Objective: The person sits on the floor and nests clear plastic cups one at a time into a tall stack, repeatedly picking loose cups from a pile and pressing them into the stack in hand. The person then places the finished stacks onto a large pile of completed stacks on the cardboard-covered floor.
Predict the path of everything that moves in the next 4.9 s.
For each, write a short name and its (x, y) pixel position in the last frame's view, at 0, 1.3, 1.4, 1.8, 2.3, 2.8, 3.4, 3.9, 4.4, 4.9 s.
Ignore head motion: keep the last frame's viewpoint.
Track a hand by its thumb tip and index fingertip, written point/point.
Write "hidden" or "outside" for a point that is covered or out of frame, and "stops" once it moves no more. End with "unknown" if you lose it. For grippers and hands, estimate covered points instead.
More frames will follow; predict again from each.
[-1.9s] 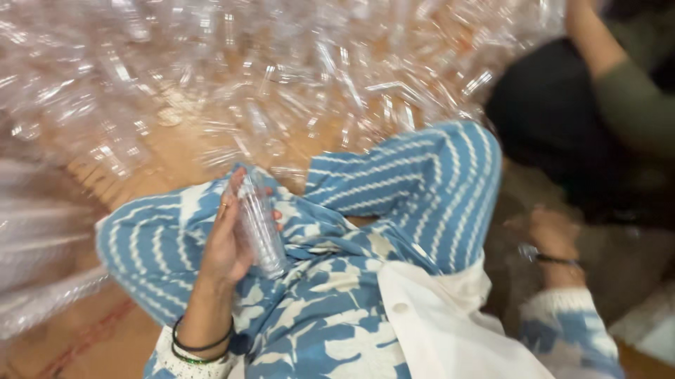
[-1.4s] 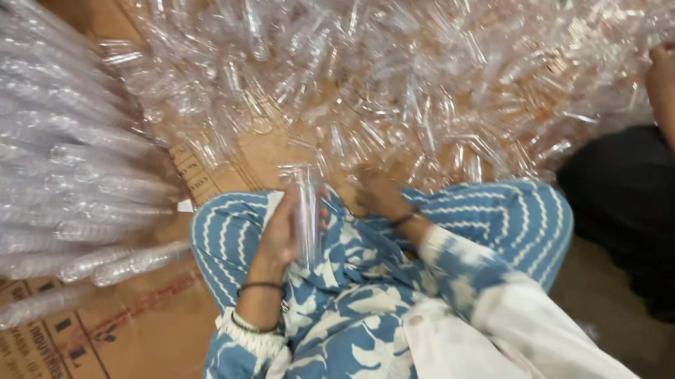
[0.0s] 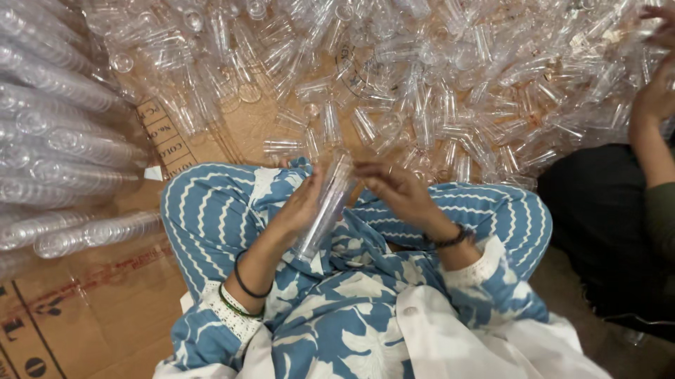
stack of clear plastic cups: (325, 207) (357, 199) (359, 197) (335, 238) (255, 217) (202, 304) (54, 249) (29, 229) stops
clear plastic cup: hidden hidden hidden hidden hidden hidden hidden hidden (358, 149) (378, 135)
left hand: (316, 165)/(343, 175) (345, 227)/(342, 189) (349, 231)/(340, 185) (340, 247)/(336, 189) (233, 177)/(275, 167) (205, 265)/(210, 219) (45, 232)/(57, 215) (176, 238)/(181, 238) (252, 115)/(223, 103) (338, 128)/(340, 125)
right hand: (369, 184)/(357, 174) (373, 199)/(389, 176) (372, 200)/(391, 175) (346, 246)/(365, 193) (316, 114)/(313, 112) (273, 176)/(256, 177) (300, 123)/(302, 117) (271, 142)/(276, 133) (369, 144)/(369, 141) (381, 147)/(371, 145)

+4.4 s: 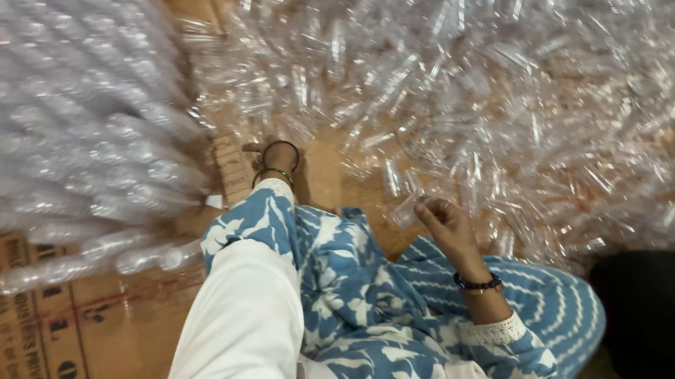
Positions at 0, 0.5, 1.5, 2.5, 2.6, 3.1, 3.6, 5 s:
stack of clear plastic cups: hidden (406, 199) (395, 280) (340, 200) (347, 211) (404, 235) (340, 201) (389, 274)
clear plastic cup: (407, 211) (434, 205) hidden hidden hidden hidden hidden hidden
left hand: (310, 159)/(285, 145) (398, 194)/(398, 190) (393, 251)/(415, 258) (340, 162)/(345, 160) (358, 174)/(356, 163) (421, 254)/(416, 211) (320, 154)/(342, 164) (387, 225)/(405, 240)
right hand: (419, 209)/(419, 205) (435, 217)/(424, 212) (435, 269)/(429, 263) (410, 187)/(405, 173) (414, 178)/(413, 169) (412, 230)/(409, 220) (396, 155)/(397, 150) (409, 244)/(408, 215)

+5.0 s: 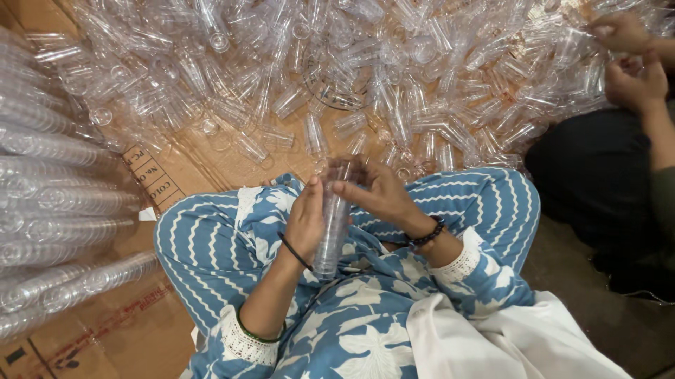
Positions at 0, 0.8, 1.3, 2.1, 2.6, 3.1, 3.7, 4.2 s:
stack of clear plastic cups: (332, 223) (302, 219) (355, 239) (337, 215) (338, 209) (303, 256) (110, 349) (50, 329)
clear plastic cup: (351, 124) (333, 126) (361, 211) hidden hidden hidden hidden hidden
left hand: (313, 177)/(341, 187) (291, 184)/(322, 188) (350, 283)/(333, 255) (295, 210)/(323, 215) (308, 211)/(329, 215) (308, 228)/(327, 197) (106, 318)/(130, 294) (110, 306)/(119, 306)
right hand: (338, 188)/(332, 162) (345, 121)/(341, 125) (368, 204)/(364, 206) (380, 191)/(394, 165) (368, 201)/(394, 160) (343, 245)/(352, 164) (292, 169)/(291, 144) (258, 151)/(248, 132)

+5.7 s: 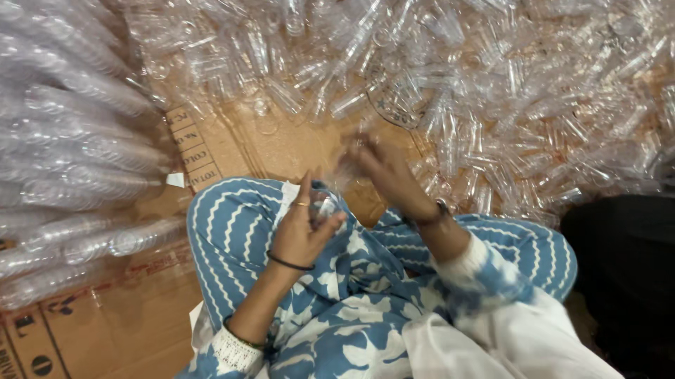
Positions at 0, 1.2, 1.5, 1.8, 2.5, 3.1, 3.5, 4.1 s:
stack of clear plastic cups: (322, 202) (391, 229) (390, 242) (349, 248) (349, 242) (318, 208) (336, 223) (308, 211)
clear plastic cup: hidden (411, 221) (417, 233) (526, 245) hidden hidden hidden hidden
clear plastic cup: hidden hidden hidden hidden hidden hidden (394, 153) (311, 194)
left hand: (339, 219)/(306, 176) (385, 253)/(383, 218) (406, 259)/(402, 211) (361, 233)/(363, 215) (351, 207)/(370, 209) (307, 168)/(337, 167) (320, 170)/(368, 188) (290, 171)/(324, 169)
right hand: (356, 153)/(346, 142) (421, 244)/(421, 201) (410, 253)/(405, 240) (584, 249)/(561, 235) (496, 339)/(513, 341) (478, 206)/(484, 195) (414, 158)/(408, 150) (344, 177)/(351, 166)

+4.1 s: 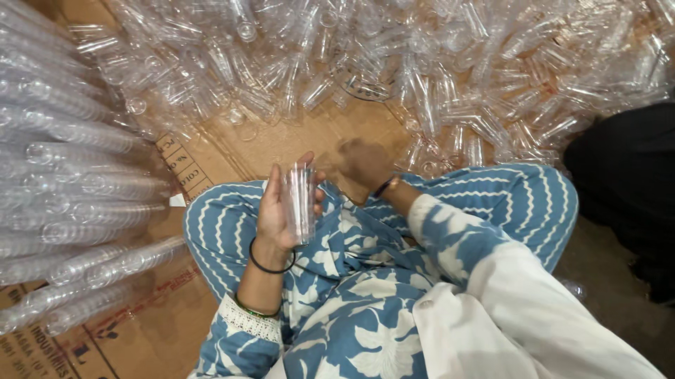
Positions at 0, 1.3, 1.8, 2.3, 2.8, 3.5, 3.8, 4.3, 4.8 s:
stack of clear plastic cups: (299, 203) (340, 206) (360, 225) (384, 196) (373, 267) (334, 234) (330, 206) (336, 196) (368, 196)
clear plastic cup: hidden hidden hidden (413, 164) (478, 218) hidden hidden hidden hidden
left hand: (273, 169)/(306, 160) (338, 166)/(344, 160) (354, 183)/(381, 191) (391, 210)/(380, 178) (386, 230)/(394, 213) (328, 198)/(338, 184) (320, 169)/(331, 158) (365, 184)/(360, 194) (389, 174)/(392, 182)
right hand: (334, 165)/(339, 153) (400, 125)/(396, 114) (389, 193)/(381, 183) (427, 176)/(410, 163) (493, 198)/(486, 185) (561, 236)/(583, 216) (477, 150)/(507, 132) (540, 179)/(536, 176) (457, 84)/(444, 93)

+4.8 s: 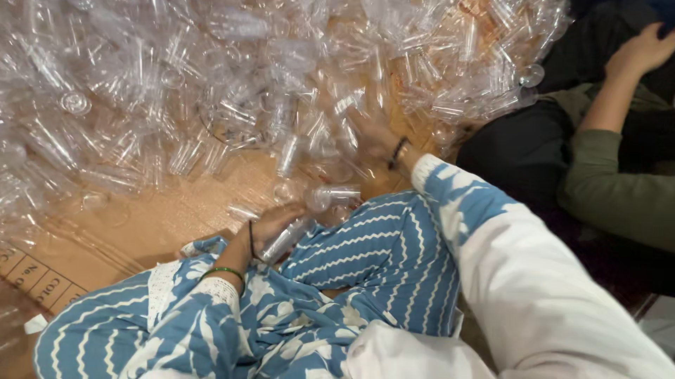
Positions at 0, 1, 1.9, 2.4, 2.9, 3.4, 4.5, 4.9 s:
stack of clear plastic cups: (285, 239) (301, 218) (209, 234) (257, 266) (161, 331) (147, 319) (286, 276) (279, 281)
left hand: (301, 211)/(307, 216) (314, 186)/(322, 197) (163, 203)/(190, 186) (281, 288)/(233, 244) (95, 336)/(118, 290) (107, 307)/(120, 274) (269, 275)/(284, 258) (263, 296)/(277, 269)
right hand: (344, 109)/(338, 115) (359, 190)/(353, 188) (259, 168)/(248, 168) (271, 237)/(264, 226) (286, 190)/(271, 178) (271, 183)/(264, 173) (286, 233)/(270, 227) (291, 233)/(270, 221)

